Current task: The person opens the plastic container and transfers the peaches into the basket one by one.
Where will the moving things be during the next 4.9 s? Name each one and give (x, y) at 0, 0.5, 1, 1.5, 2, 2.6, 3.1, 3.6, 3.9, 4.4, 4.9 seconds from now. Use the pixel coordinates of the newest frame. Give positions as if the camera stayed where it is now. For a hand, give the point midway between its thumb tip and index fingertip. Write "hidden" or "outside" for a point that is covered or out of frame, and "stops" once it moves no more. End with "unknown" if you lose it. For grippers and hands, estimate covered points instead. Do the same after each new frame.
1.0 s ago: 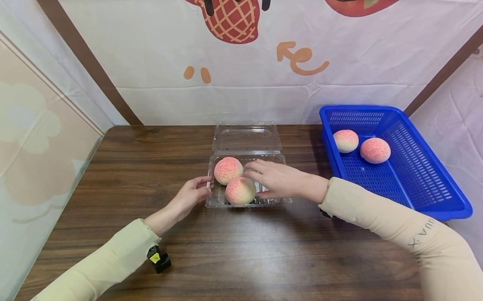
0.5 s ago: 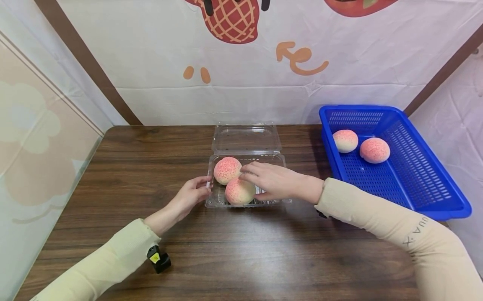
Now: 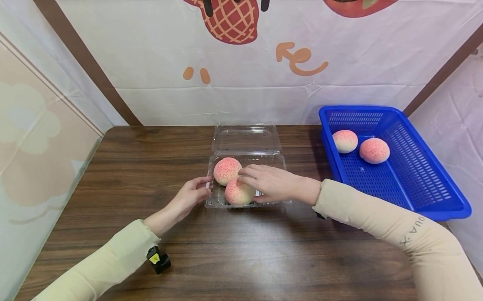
pink and cream peach: (240, 191) (240, 191) (240, 191) (240, 191) (240, 192) (241, 192) (244, 189) (246, 186) (248, 183) (251, 178) (253, 175)
right hand: (236, 190) (233, 192) (229, 193) (228, 196) (224, 199) (222, 201) (230, 197) (235, 192) (235, 190) (238, 185) (236, 182)

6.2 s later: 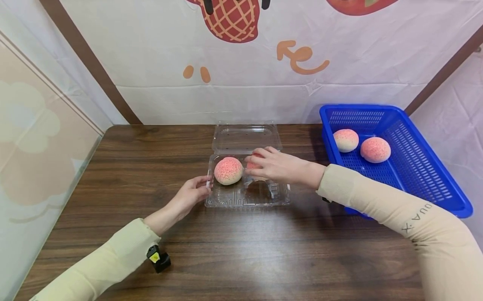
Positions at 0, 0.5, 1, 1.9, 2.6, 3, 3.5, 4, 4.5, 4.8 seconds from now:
pink and cream peach: (260, 167) (263, 164) (266, 162) (271, 157) (275, 154) (277, 152) (280, 150) (283, 149) (286, 146) (288, 145)
right hand: (240, 175) (245, 172) (249, 168) (253, 164) (258, 160) (260, 158) (263, 156) (263, 155) (268, 154) (271, 153)

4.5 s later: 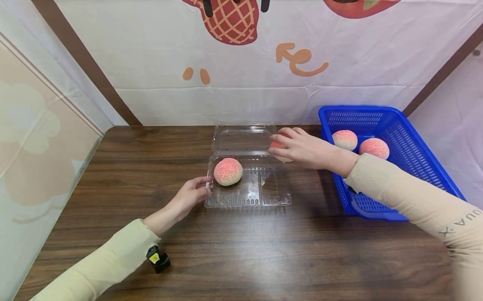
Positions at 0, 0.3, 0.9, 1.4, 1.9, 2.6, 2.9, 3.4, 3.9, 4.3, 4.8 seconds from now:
pink and cream peach: (285, 148) (287, 147) (290, 145) (293, 143) (298, 141) (304, 139) (306, 138) (310, 137) (315, 136) (320, 134) (326, 133)
right hand: (267, 156) (270, 154) (277, 152) (279, 149) (281, 145) (290, 145) (292, 142) (297, 139) (301, 139) (306, 139) (311, 138)

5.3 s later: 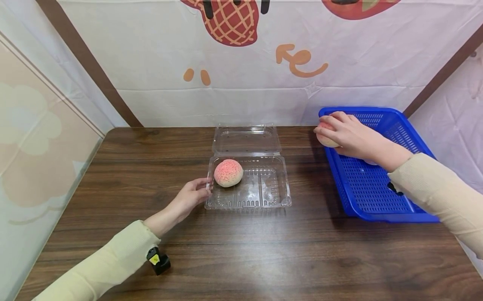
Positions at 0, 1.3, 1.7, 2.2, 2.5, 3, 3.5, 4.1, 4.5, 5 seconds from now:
pink and cream peach: (331, 133) (341, 135) (345, 137) (348, 141) (349, 144) (350, 150) (352, 157) (352, 161) stops
right hand: (315, 140) (325, 142) (329, 143) (332, 146) (333, 149) (333, 155) (334, 159) (333, 162) stops

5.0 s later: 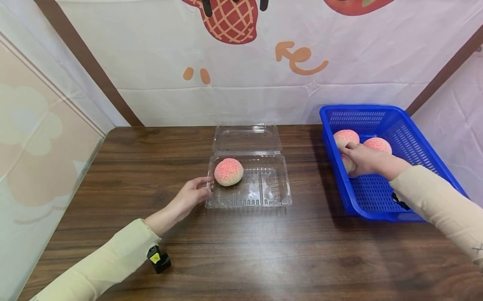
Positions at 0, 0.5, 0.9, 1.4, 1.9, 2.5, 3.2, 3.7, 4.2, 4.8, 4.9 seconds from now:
right hand: (332, 163) (334, 160) (335, 157) (335, 154) (334, 152) (332, 149) (329, 147) (327, 146) (324, 145) (318, 145) (317, 145)

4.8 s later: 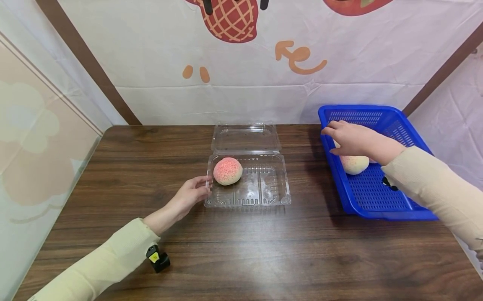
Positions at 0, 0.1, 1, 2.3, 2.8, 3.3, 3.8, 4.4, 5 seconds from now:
right hand: (317, 144) (316, 145) (302, 144) (284, 145) (278, 146) (272, 148) (265, 148) (258, 152) (250, 154)

